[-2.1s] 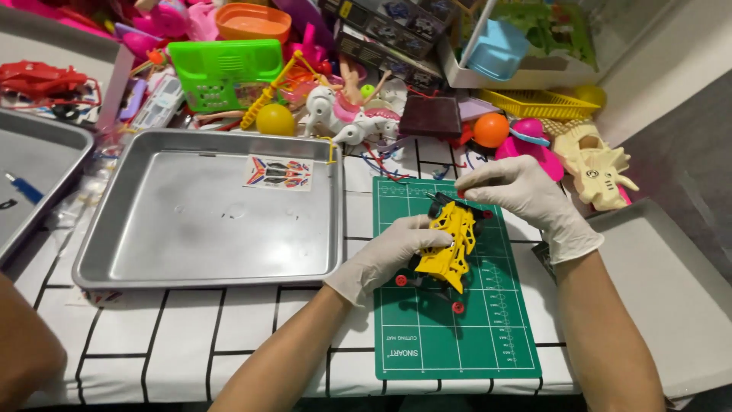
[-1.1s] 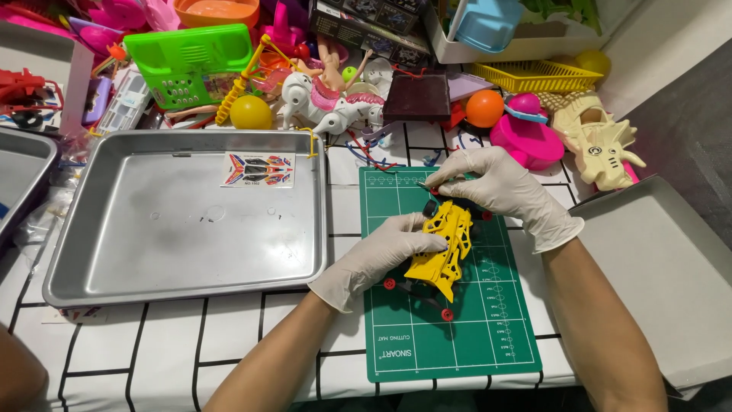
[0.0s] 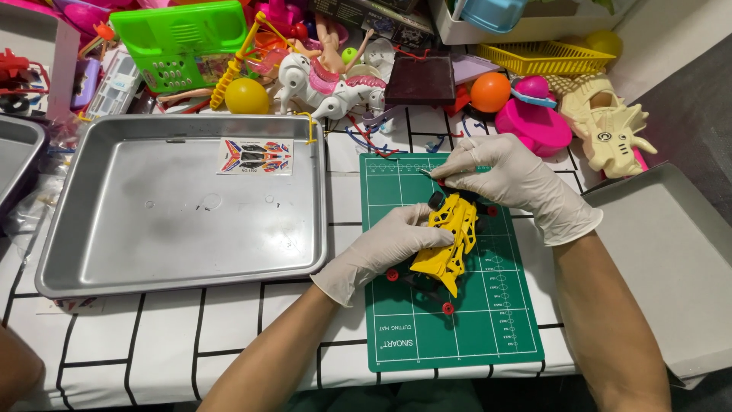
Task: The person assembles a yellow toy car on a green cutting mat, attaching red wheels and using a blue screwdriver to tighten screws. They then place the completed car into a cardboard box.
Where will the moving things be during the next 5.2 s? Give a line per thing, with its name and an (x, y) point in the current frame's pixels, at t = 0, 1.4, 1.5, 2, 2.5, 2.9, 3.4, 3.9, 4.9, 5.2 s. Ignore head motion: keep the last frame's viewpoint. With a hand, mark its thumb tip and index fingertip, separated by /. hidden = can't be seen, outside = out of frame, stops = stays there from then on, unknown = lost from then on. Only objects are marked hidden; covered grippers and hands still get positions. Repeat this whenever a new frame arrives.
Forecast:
blue screwdriver: (432, 176) (432, 176) (432, 176) (432, 176) (432, 176) (457, 173) (540, 149) (530, 160) (494, 154) (483, 156)
left hand: (461, 244)/(458, 229) (440, 243)/(398, 187) (434, 230)/(399, 186) (254, 202)/(257, 191) (278, 206)/(277, 207) (380, 197)/(380, 185) (437, 183)/(427, 153) (443, 185)/(441, 162) (427, 197)/(428, 172) (425, 199)/(426, 175)
right hand: (442, 185)/(433, 173) (440, 229)/(432, 194) (441, 231)/(432, 198) (456, 188)/(449, 160) (468, 178)/(465, 158) (456, 184)/(456, 170) (495, 161)/(483, 145) (487, 170)/(475, 161) (444, 182)/(459, 143) (438, 183)/(450, 147)

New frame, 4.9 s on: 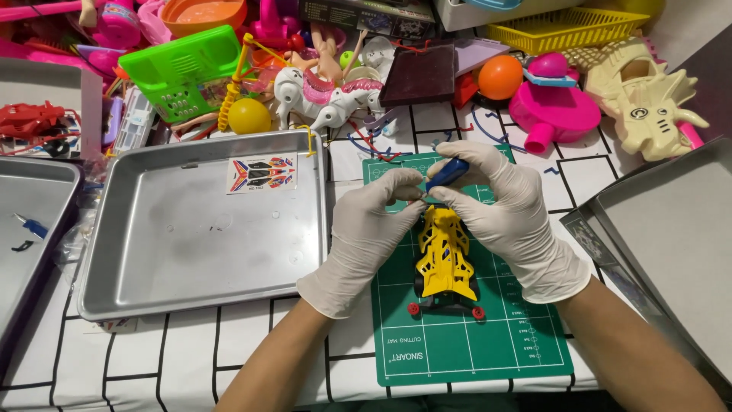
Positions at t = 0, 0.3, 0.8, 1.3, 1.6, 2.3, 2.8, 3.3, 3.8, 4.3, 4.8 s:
blue screwdriver: (445, 175) (439, 176) (430, 176) (417, 181) (415, 185) (411, 187) (405, 188) (399, 195) (398, 198) (405, 201) (404, 202)
left hand: (423, 205)/(421, 178) (424, 205)/(421, 181) (396, 195)/(409, 169) (405, 204)/(413, 179) (409, 202)/(414, 187) (413, 201)/(417, 200) (409, 200)/(416, 200) stops
right hand: (433, 191)/(442, 149) (428, 191)/(435, 153) (424, 184)/(422, 149) (417, 189)/(413, 159) (415, 192)/(410, 164) (412, 190)/(408, 166) (415, 187)/(409, 158) (428, 189)/(419, 173) (437, 188)/(416, 178) (429, 197)/(418, 176) (436, 197)/(416, 174)

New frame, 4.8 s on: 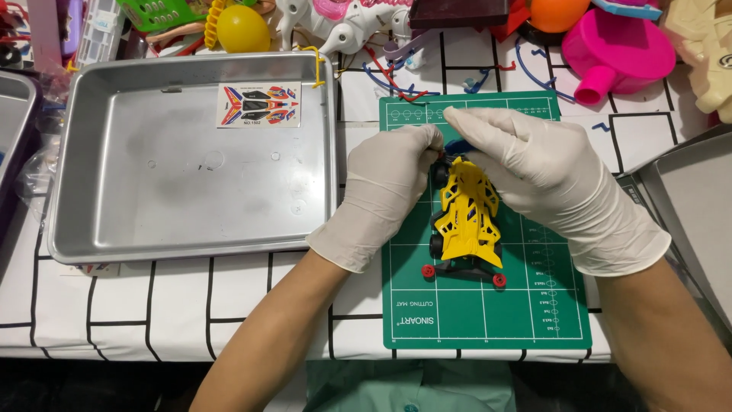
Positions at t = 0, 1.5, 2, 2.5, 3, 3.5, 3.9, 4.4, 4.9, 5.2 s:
blue screwdriver: (457, 148) (527, 100) (540, 86) (545, 84) (548, 83) (586, 66) (591, 81) (589, 85) (584, 92) (591, 92)
left hand: (429, 149)/(435, 152) (406, 105)/(405, 95) (199, 147)/(199, 133) (207, 148)/(212, 148) (426, 127)/(429, 96) (475, 74)/(465, 60) (480, 84)/(471, 61) (485, 90)/(472, 63) (492, 96)/(478, 67) (495, 98)/(486, 70)
right hand: (471, 145)/(455, 115) (512, 93)/(534, 50) (542, 65)/(552, 46) (541, 68)/(548, 48) (552, 65)/(564, 32) (595, 47)/(616, 15) (586, 75)/(617, 35) (585, 80)/(619, 39) (559, 101)/(606, 57) (566, 101)/(638, 30)

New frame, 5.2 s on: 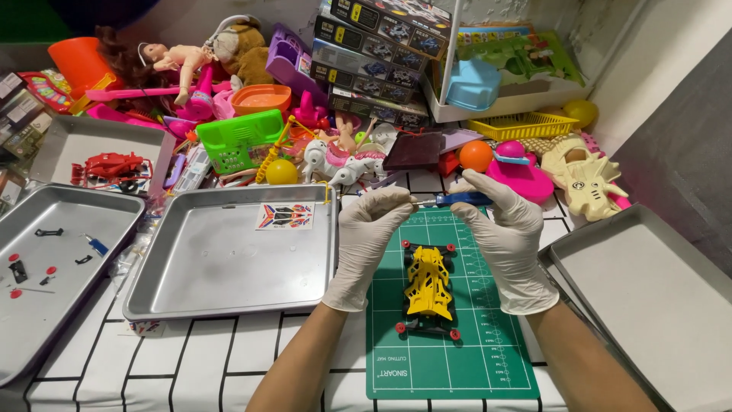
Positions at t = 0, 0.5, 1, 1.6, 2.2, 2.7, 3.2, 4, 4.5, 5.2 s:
blue screwdriver: (456, 199) (462, 198) (465, 196) (467, 197) (471, 211) (469, 218) (466, 221) (464, 224) stops
left hand: (418, 205)/(411, 192) (419, 207)/(414, 192) (420, 208)/(415, 191) (417, 207)/(412, 190) (433, 238)/(443, 223) (444, 247)/(455, 240) (443, 247)/(454, 240) (444, 248)/(452, 243) stops
right hand: (447, 204)/(465, 172) (456, 201)/(483, 165) (456, 199)/(483, 164) (458, 198)/(485, 164) (459, 220)/(455, 189) (456, 228)/(455, 207) (456, 233)/(452, 215) (456, 234)/(448, 212) (462, 233)/(452, 213) (459, 240)/(456, 218)

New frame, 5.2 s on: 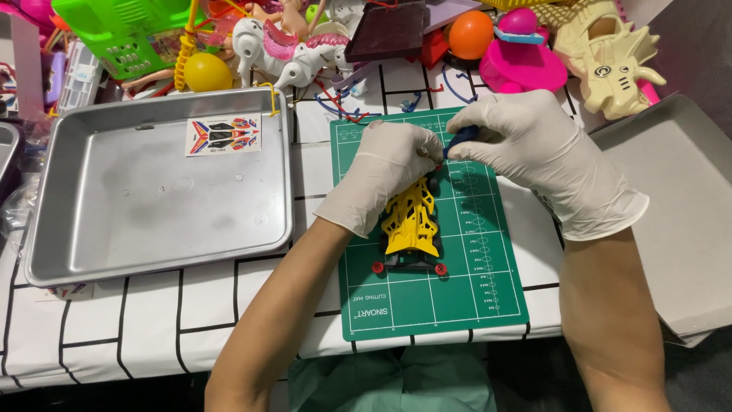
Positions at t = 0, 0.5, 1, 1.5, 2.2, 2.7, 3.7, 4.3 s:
blue screwdriver: (461, 138) (465, 140) (460, 148) (460, 150) (465, 153) (466, 155) (477, 126) (470, 128)
left hand: (433, 161)/(439, 159) (435, 164)/(441, 161) (433, 165)/(440, 168) (434, 165)/(441, 164) (435, 165)/(441, 164) (436, 164)/(443, 164) (170, 173)/(162, 163) (163, 179)/(169, 171)
right hand: (452, 153)/(449, 124) (452, 158)/(455, 130) (456, 163)/(435, 134) (458, 161)/(444, 144) (455, 167)/(440, 143) (453, 163)/(450, 153) (449, 134)/(442, 123) (442, 143)/(436, 124)

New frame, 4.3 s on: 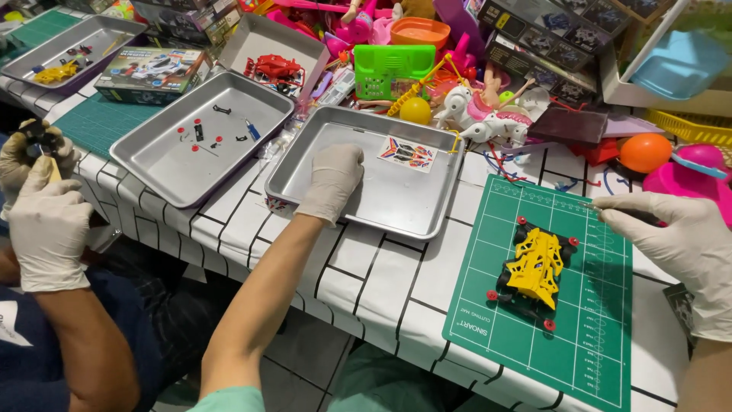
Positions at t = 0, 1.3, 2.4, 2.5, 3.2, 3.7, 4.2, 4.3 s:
blue screwdriver: (635, 214) (674, 272) (616, 213) (624, 214) (625, 215) (626, 215) (646, 217) (660, 253)
left hand: (355, 167)/(360, 164) (562, 201)/(569, 191) (564, 209)/(571, 186) (566, 209)/(571, 185) (568, 203)/(571, 178) (569, 204)/(573, 177) (556, 202)/(571, 187) (562, 238)/(574, 231)
right hand: (602, 216)/(601, 200) (667, 282)/(656, 261) (590, 217)/(588, 203) (589, 216)/(587, 203) (595, 216)/(591, 202) (594, 215)/(591, 201) (626, 221)/(615, 199) (640, 258)/(634, 232)

